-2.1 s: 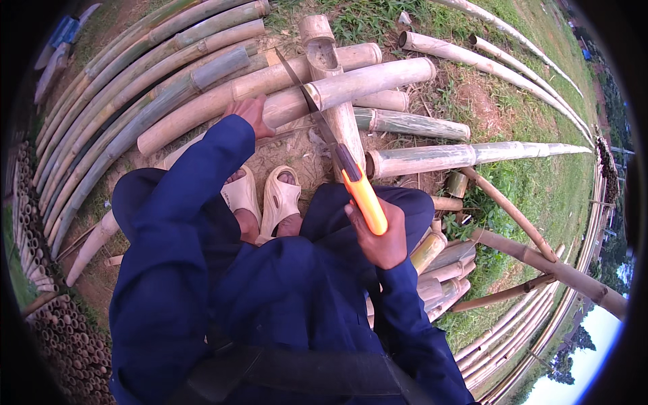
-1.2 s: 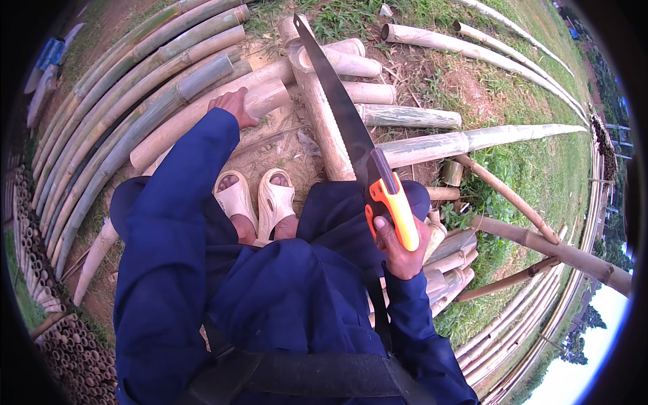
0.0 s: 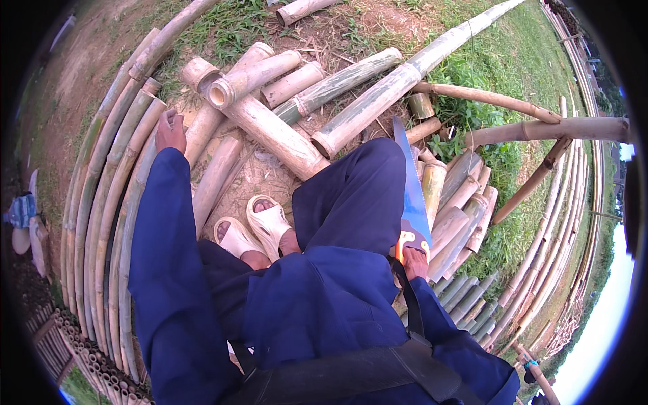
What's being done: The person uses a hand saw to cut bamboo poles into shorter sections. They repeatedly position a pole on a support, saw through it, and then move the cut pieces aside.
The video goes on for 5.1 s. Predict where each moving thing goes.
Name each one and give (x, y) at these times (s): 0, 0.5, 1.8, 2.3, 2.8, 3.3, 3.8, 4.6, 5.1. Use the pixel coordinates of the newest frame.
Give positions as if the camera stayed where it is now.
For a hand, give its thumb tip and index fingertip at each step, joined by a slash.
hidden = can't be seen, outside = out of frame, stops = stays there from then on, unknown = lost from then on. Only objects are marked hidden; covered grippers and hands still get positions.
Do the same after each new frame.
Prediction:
hand saw with orange handle: (412, 202) (398, 264) stops
short pale bamboo section: (255, 78) (255, 78) (410, 155) (482, 239) (487, 207) stops
pale smooth bamboo pole: (211, 187) (211, 187) (211, 187) (211, 187) (211, 187) (211, 187) (192, 251) (172, 262) (194, 264)
left hand: (180, 114)/(174, 110) (205, 76)/(204, 90) (139, 164)/(135, 155) (141, 168)/(139, 159) (116, 218)/(121, 207) (159, 255)/(167, 245) (207, 297)/(213, 294) (169, 324)/(184, 298) (170, 295)/(176, 284)
right hand: (399, 257)/(402, 252) (363, 151)/(361, 149) (432, 220)/(407, 210) (463, 280)/(458, 275) (485, 247)/(479, 252) (349, 135)/(351, 120) (237, 132)/(250, 127) (229, 63)/(234, 66) (294, 57)/(297, 62)

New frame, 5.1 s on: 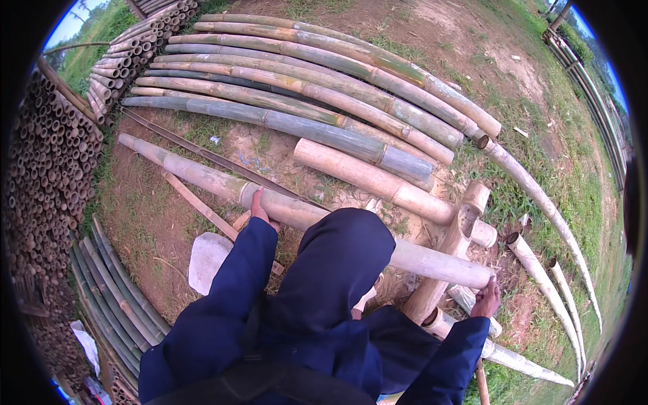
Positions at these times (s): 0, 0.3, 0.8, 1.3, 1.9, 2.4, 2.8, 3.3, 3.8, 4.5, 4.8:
pale smooth bamboo pole: (299, 213) (300, 194) (375, 137) (359, 77) (368, 74) stops
long mottled bamboo pole: (557, 223) (557, 223) (557, 223) (557, 223) (557, 223) (557, 223) (557, 223) (557, 223) (566, 225) (568, 274) (566, 291)
left hand: (259, 185)/(268, 187) (272, 162)/(275, 164) (313, 85)/(306, 96) (272, 133)/(265, 124) (366, 256)/(375, 214) (377, 248)/(394, 229) (380, 214)/(384, 213) (436, 201)/(433, 190) (487, 165)/(505, 148) (482, 225)/(489, 203) (426, 221)/(441, 196)
right hand: (495, 278)/(490, 278) (481, 301)/(475, 302) (491, 250)/(487, 251) (467, 155)/(470, 153) (435, 228)/(443, 220) (413, 319)/(424, 311) (412, 349)/(425, 346) (426, 307)/(437, 301) (422, 256)/(454, 262) stops

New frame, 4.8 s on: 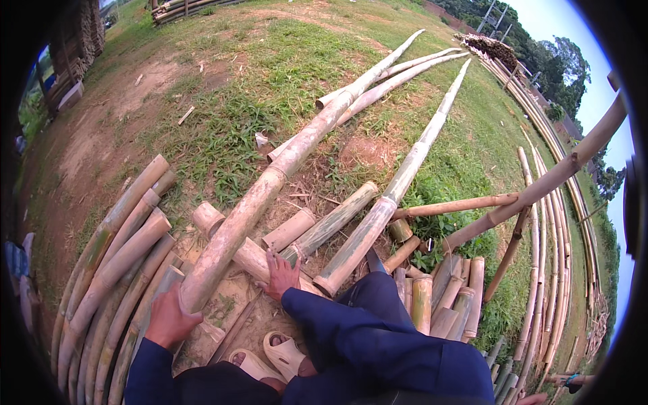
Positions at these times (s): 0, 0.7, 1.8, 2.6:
long mottled bamboo pole: (299, 147) (234, 258) (309, 188) (205, 268)
left hand: (199, 316)/(181, 291) outside (258, 298)/(249, 285) outside/(139, 398)
right hand: (259, 283)/(271, 250) (320, 278)/(326, 253) (264, 282)/(282, 253) (274, 277)/(290, 247)

